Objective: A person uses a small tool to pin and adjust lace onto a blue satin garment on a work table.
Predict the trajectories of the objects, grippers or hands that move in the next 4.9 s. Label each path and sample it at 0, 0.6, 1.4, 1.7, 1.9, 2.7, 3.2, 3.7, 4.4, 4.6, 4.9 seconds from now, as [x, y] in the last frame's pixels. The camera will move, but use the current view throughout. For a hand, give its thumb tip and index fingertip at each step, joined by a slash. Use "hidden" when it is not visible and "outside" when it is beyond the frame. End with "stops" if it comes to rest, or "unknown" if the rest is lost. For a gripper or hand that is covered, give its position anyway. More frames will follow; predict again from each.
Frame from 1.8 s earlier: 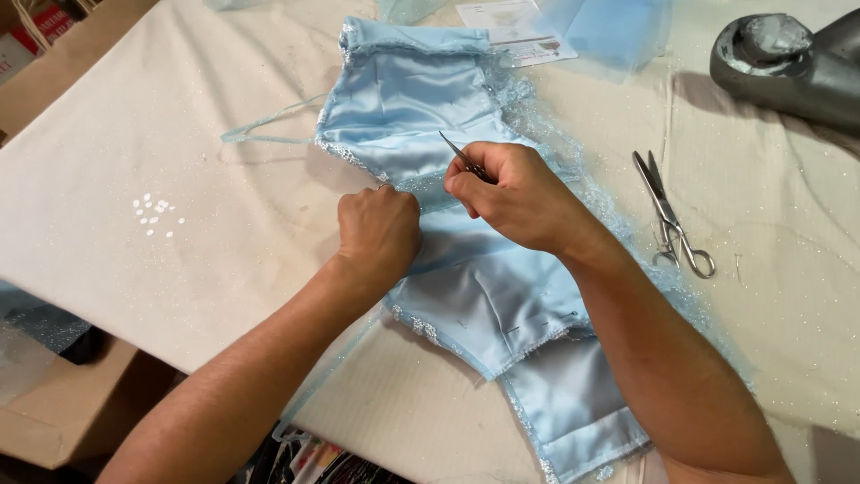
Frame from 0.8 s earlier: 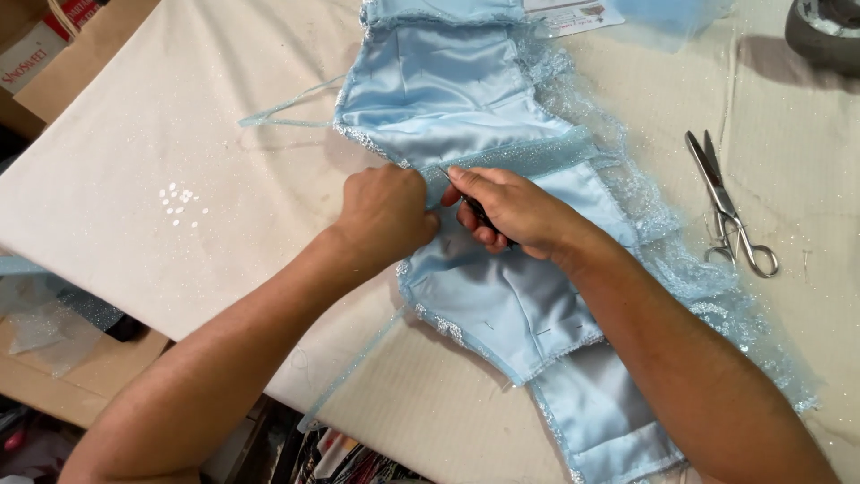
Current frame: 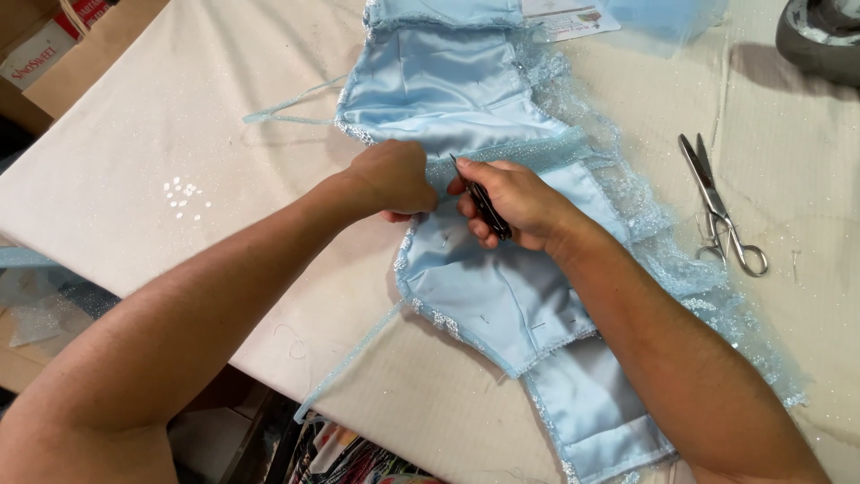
light blue satin bodice with lace trim: [517, 255] [515, 193] [497, 190] [499, 189] stops
small black thread snips: [485, 204] [461, 232] [448, 232] [449, 232] [448, 233] [446, 231] [447, 226] [449, 226] [448, 232] stops
left hand: [422, 202]/[412, 215] [408, 198]/[414, 204] [400, 200]/[402, 205] [400, 198]/[404, 204] [399, 201]/[404, 205] [399, 201]/[401, 205] [397, 203]/[397, 207] [400, 203]/[398, 206] stops
right hand: [459, 160]/[450, 192] [434, 198]/[431, 229] [424, 199]/[419, 230] [426, 199]/[421, 230] [424, 200]/[421, 231] [419, 199]/[417, 226] [419, 199]/[420, 225] [419, 201]/[424, 227] [422, 199]/[421, 229] stops

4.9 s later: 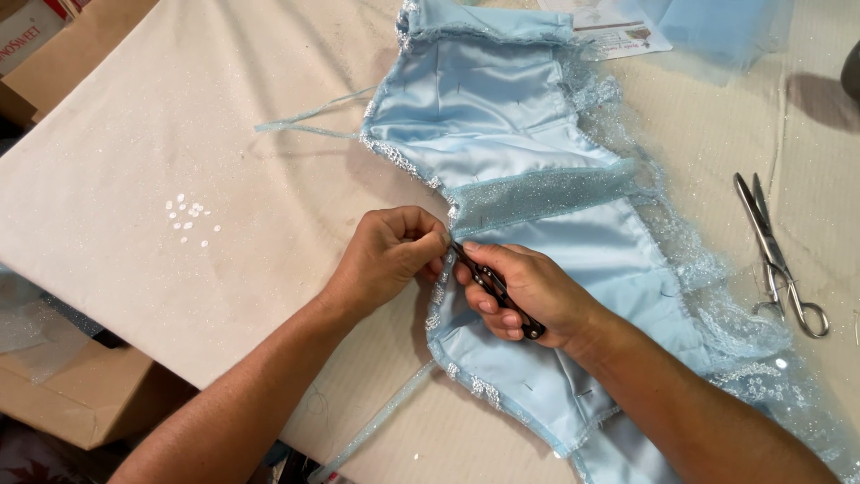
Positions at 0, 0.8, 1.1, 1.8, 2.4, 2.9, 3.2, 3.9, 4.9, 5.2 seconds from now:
light blue satin bodice with lace trim: [564, 239] [571, 235] [578, 240] [576, 273] [577, 279] [574, 279] [573, 280] [576, 278] [582, 250] [569, 257]
small black thread snips: [493, 285] [509, 244] [500, 238] [497, 285] [499, 294] [493, 287] [494, 287] [497, 283] [515, 271] [495, 281]
left hand: [445, 243]/[447, 245] [445, 268]/[448, 261] [446, 256]/[453, 262] [473, 267]/[475, 276] [478, 270]/[487, 274] [482, 274]/[492, 275] [483, 275]/[490, 276] [478, 270]/[487, 276] [466, 267]/[476, 274] [468, 269]/[475, 275]
right hand: [468, 243]/[462, 280] [472, 242]/[476, 245] [495, 232]/[474, 246] [492, 292]/[495, 304] [483, 298]/[498, 307] [482, 297]/[496, 308] [484, 296]/[497, 309] [493, 293]/[497, 308] [509, 274]/[497, 283] [498, 280]/[498, 304]

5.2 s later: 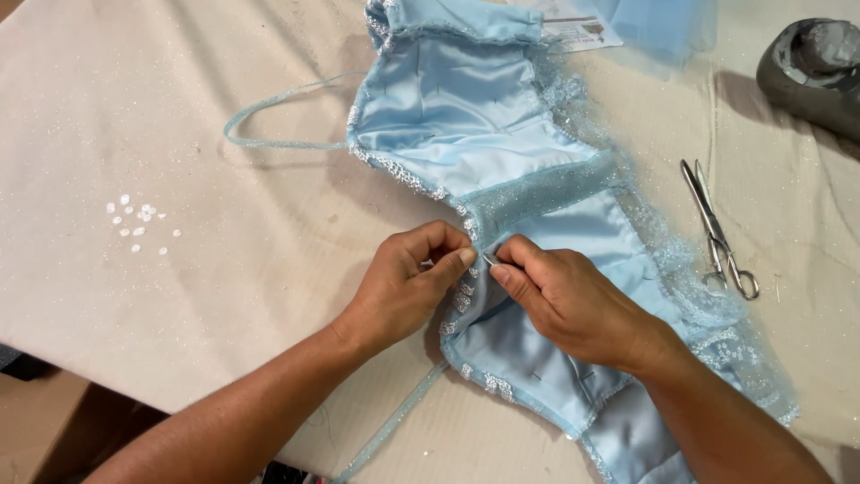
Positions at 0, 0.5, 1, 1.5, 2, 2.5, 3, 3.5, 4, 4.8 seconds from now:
small black thread snips: [496, 263] [493, 266] [494, 264] [492, 260] [494, 262] [495, 263] [492, 262] [494, 260] [508, 245] [491, 259]
right hand: [500, 262]/[498, 285] [496, 265]/[495, 283] [498, 263]/[496, 286] [495, 259]/[492, 282] [498, 261]/[500, 284] [500, 264]/[500, 287] [498, 263]/[497, 288] [498, 261]/[501, 289] [513, 247]/[518, 279] [495, 262]/[499, 283]

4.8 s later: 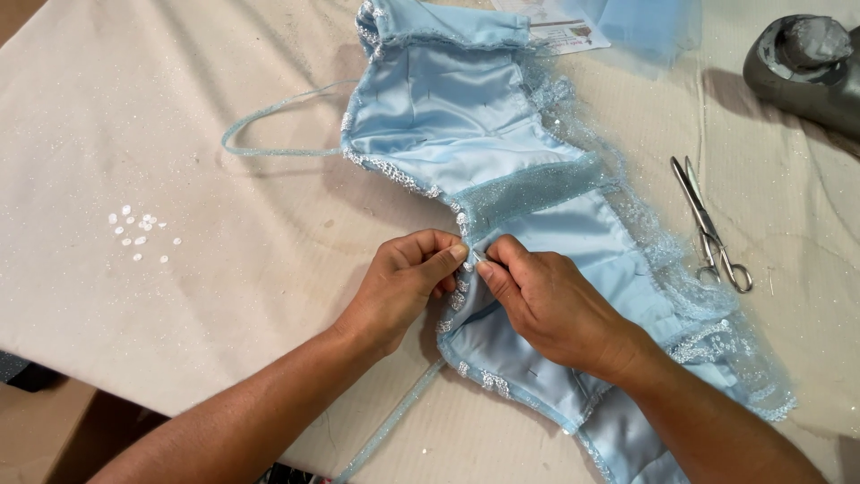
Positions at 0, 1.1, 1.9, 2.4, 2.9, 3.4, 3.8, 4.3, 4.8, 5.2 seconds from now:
light blue satin bodice with lace trim: [562, 235] [576, 222] [573, 232] [568, 236] [566, 234] [565, 234] [565, 236] [577, 237] [565, 238] [569, 238]
small black thread snips: [484, 259] [520, 236] [512, 236] [503, 235] [499, 234] [497, 239] [496, 241] [517, 231] [501, 243] [505, 251]
left hand: [460, 248]/[468, 257] [461, 250]/[469, 260] [449, 248]/[462, 247] [450, 244]/[460, 243] [454, 247]/[460, 245] [446, 246]/[455, 245] [449, 247]/[455, 246] [457, 243]/[461, 250] [454, 232]/[452, 256] [454, 260]/[446, 268]
right hand: [487, 262]/[492, 283] [502, 235]/[504, 249] [476, 241]/[491, 232] [466, 238]/[479, 230] [461, 234]/[473, 232] [465, 244]/[470, 238] [464, 248]/[467, 244] [477, 227]/[488, 232] [477, 251]/[475, 255] [476, 254]/[471, 255]

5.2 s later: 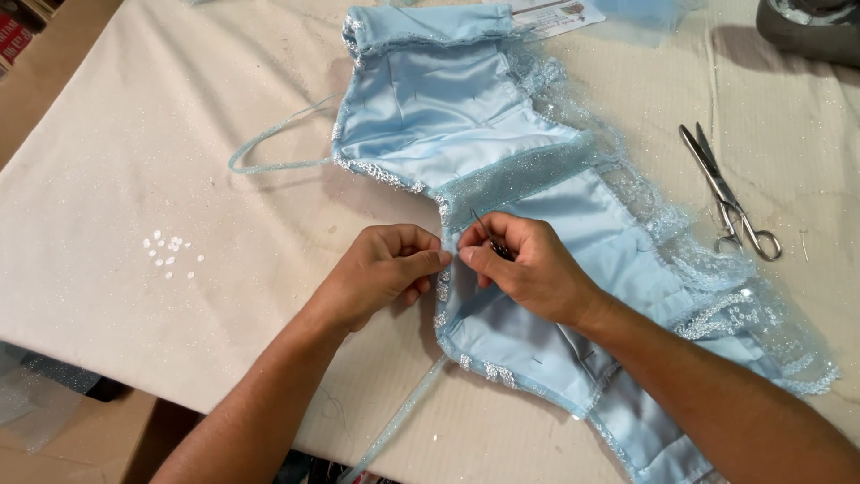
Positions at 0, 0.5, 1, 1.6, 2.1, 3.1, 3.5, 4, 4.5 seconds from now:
light blue satin bodice with lace trim: [559, 226] [555, 229] [563, 219] [534, 272] [557, 261] [560, 265] [558, 265] [555, 239] [521, 234]
small black thread snips: [496, 245] [487, 250] [505, 239] [535, 221] [610, 179] [630, 147] [593, 167] [500, 288] [475, 301]
left hand: [446, 258]/[441, 267] [443, 261]/[449, 265] [437, 259]/[443, 266] [424, 263]/[412, 254] [426, 271]/[433, 277] [453, 275]/[455, 247] [453, 254]/[450, 245] [418, 270]/[428, 277] [416, 270]/[422, 270]
right hand: [467, 251]/[463, 252] [455, 258]/[460, 262] [479, 246]/[480, 257] [516, 195]/[507, 213] [594, 150]/[572, 166] [611, 156]/[594, 169] [582, 173]/[561, 186] [480, 251]/[456, 286] [449, 264]/[437, 309]

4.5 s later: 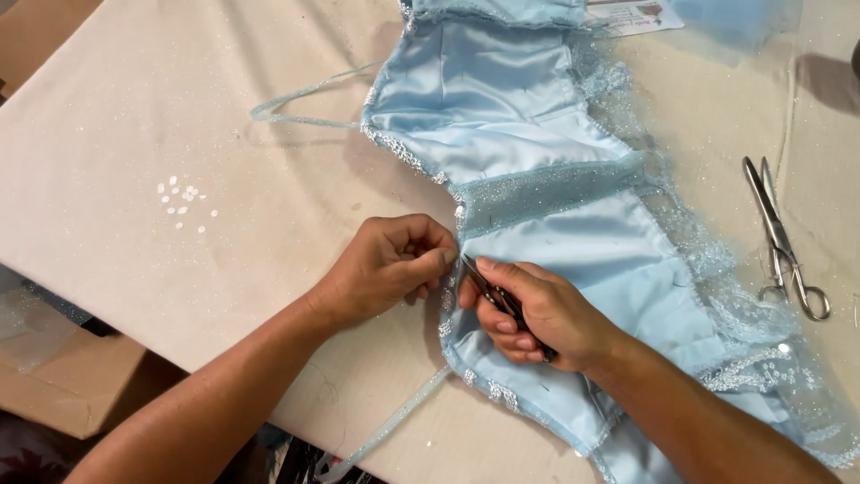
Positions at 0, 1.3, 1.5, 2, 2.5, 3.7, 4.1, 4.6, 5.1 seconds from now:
small black thread snips: [505, 301] [501, 300] [500, 300] [500, 300] [500, 300] [501, 300] [498, 307] [525, 287] [512, 307]
left hand: [448, 259]/[453, 260] [452, 267]/[450, 263] [450, 266]/[448, 263] [450, 267]/[445, 264] [451, 267]/[445, 264] [444, 263]/[440, 262] [414, 236]/[417, 233] [287, 190]/[287, 144] [435, 267]/[443, 270]
right hand: [484, 258]/[463, 303] [476, 262]/[466, 301] [474, 263]/[468, 302] [470, 264]/[471, 302] [468, 264]/[471, 301] [473, 260]/[468, 300] [468, 268]/[461, 312] [506, 240]/[488, 288] [493, 262]/[472, 307]

